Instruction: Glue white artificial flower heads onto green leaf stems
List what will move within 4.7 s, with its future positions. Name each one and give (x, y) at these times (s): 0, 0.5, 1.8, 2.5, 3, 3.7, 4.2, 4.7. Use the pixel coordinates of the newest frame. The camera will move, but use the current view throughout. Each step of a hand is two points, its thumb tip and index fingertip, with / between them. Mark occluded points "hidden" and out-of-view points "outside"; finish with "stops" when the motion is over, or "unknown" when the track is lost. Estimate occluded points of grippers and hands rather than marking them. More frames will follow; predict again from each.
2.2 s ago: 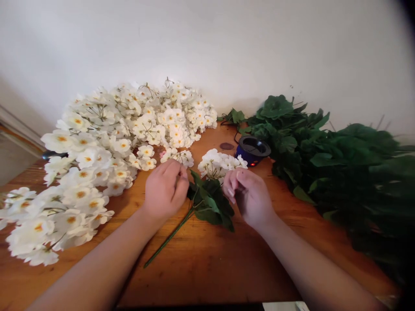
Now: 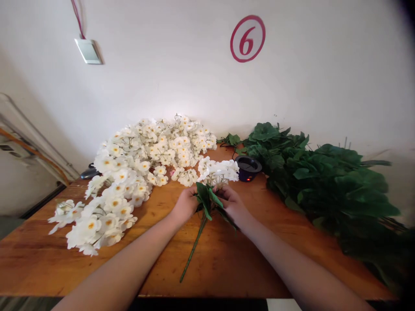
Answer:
leafy stem with white blossoms: (209, 199) (207, 198) (200, 207) (202, 210) (204, 210) (206, 208) (204, 209) (203, 214)
white flower cluster: (185, 176) (185, 176) (185, 176) (185, 176) (185, 176) (183, 159) (204, 173) (198, 177)
left hand: (211, 195)/(210, 203) (196, 186)/(198, 186) (201, 192)/(200, 188) (203, 194)/(205, 194) (205, 195)/(208, 191) (199, 196)/(206, 183) (198, 192)/(202, 193) (197, 189)/(204, 181)

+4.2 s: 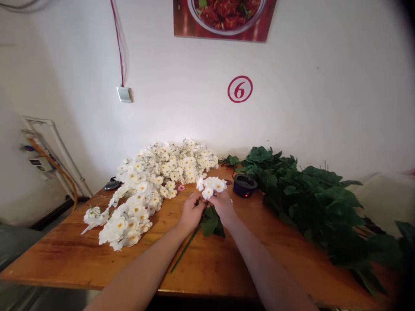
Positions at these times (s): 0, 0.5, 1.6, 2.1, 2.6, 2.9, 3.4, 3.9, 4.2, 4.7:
leafy stem with white blossoms: (209, 217) (208, 221) (208, 223) (204, 225) (207, 217) (211, 220) (215, 222) (214, 222) (215, 223) (210, 208)
white flower cluster: (209, 187) (205, 191) (209, 196) (201, 200) (219, 187) (249, 163) (249, 175) (250, 176) (253, 176) (239, 182)
left hand: (205, 202)/(208, 202) (203, 199)/(209, 193) (205, 200)/(208, 209) (198, 196)/(200, 201) (200, 192)/(205, 204) (210, 218)/(217, 212) (212, 213)/(217, 210) (211, 213)/(211, 211) (212, 218)/(214, 214) (207, 202)/(210, 199)
right hand: (203, 193)/(205, 191) (200, 198)/(206, 186) (212, 191)/(209, 194) (198, 199)/(201, 195) (220, 184)/(221, 184) (247, 158)/(248, 159) (243, 174)/(244, 174) (246, 175)/(247, 174) (248, 174)/(249, 173) (237, 175)/(238, 177)

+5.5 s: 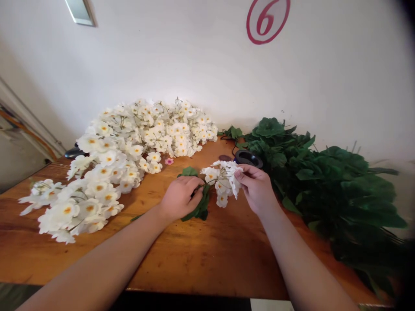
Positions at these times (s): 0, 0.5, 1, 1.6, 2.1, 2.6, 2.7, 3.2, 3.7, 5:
leafy stem with white blossoms: (201, 194) (200, 196) (200, 195) (199, 196) (199, 197) (197, 197) (197, 198) (185, 176) (181, 171) hidden
white flower cluster: (232, 178) (232, 178) (232, 178) (230, 174) (229, 176) (220, 176) (219, 176) hidden hidden hidden
left hand: (201, 189)/(203, 189) (200, 189)/(203, 188) (200, 189)/(203, 188) (205, 192)/(207, 190) (206, 193)/(201, 199) (199, 193)/(198, 200) (198, 194)/(198, 201) (177, 157)/(177, 163) (158, 155)/(171, 157) (202, 192)/(192, 199)
right hand: (234, 172)/(237, 171) (235, 172)/(238, 171) (234, 172)/(237, 170) (228, 188)/(228, 169) (218, 188)/(220, 188) (214, 190)/(213, 186) (213, 190)/(213, 189) (247, 180)/(248, 181) (162, 227)/(164, 241) outside

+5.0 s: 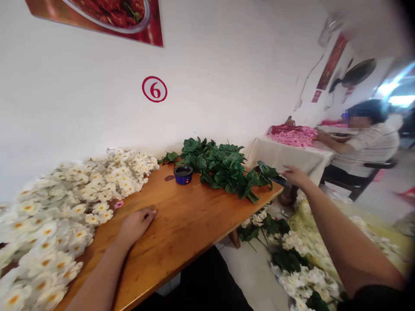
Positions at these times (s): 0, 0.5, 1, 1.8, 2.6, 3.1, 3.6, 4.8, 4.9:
green leaf stem: (267, 175) (275, 170) (283, 168) (137, 220) stops
white flower cluster: hidden hidden hidden hidden (156, 202) (163, 193) (167, 191) (152, 207) (152, 206)
white flower cluster: hidden hidden hidden hidden (133, 202) (152, 208) (108, 206) (119, 208) (119, 208)
left hand: (156, 211)/(151, 222) (156, 211)/(152, 221) (156, 213)/(151, 222) (118, 206)/(120, 208) (148, 212)/(151, 207) (150, 209)/(152, 199) (107, 204)/(88, 200) (147, 204)/(153, 193) (148, 204)/(149, 191)
right hand: (281, 171)/(282, 168) (296, 164)/(294, 166) (297, 149)/(294, 152) (165, 190)/(169, 187) (149, 210)/(150, 194) (164, 187)/(159, 190) (167, 185)/(161, 188) (154, 195)/(149, 196) (150, 201)/(150, 202)

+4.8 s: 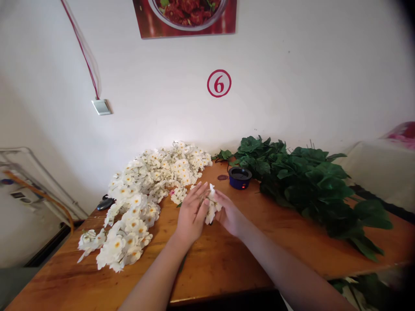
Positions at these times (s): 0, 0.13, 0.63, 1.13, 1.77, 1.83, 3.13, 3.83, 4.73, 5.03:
green leaf stem: (199, 217) (199, 217) (199, 217) (199, 217) (199, 217) (199, 217) (199, 217) (202, 211) (214, 226) (208, 233)
white flower cluster: (211, 206) (211, 205) (202, 204) (201, 214) (201, 231) (207, 243) (223, 228) (244, 163) (241, 171) (238, 194)
left hand: (207, 201)/(213, 191) (208, 201)/(209, 187) (195, 200)/(205, 195) (210, 209)/(217, 199) (217, 221)/(218, 214) (222, 229)/(224, 220) (203, 217)/(208, 195) (206, 192)/(201, 197) (217, 202)/(215, 205) (215, 209)/(210, 214)

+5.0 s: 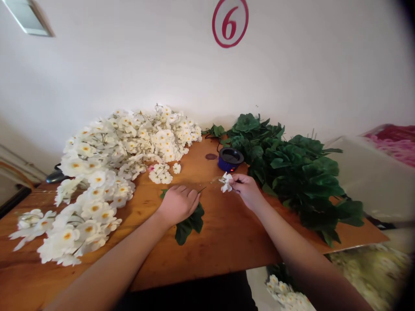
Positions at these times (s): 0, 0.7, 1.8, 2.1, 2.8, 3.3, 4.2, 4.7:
green leaf stem: (186, 218) (188, 212) (188, 213) (188, 212) (188, 213) (187, 216) (182, 199) (182, 199)
white flower cluster: (226, 181) (223, 184) (223, 185) (222, 186) (223, 196) (222, 200) (221, 189) (221, 189)
white flower cluster: (161, 174) (161, 174) (161, 174) (161, 174) (161, 174) (161, 174) (169, 172) (206, 252)
left hand: (198, 196)/(191, 200) (201, 196)/(194, 201) (201, 197)/(195, 201) (201, 197)/(195, 202) (201, 202)/(196, 205) (199, 207)/(198, 209) (170, 169)/(168, 168) (217, 249)/(222, 223)
right hand: (227, 180)/(230, 185) (225, 184)/(229, 189) (226, 185)/(231, 189) (225, 186)/(230, 191) (214, 197)/(216, 198) (215, 201)/(221, 207) (237, 185)/(237, 173) (205, 232)/(192, 233)

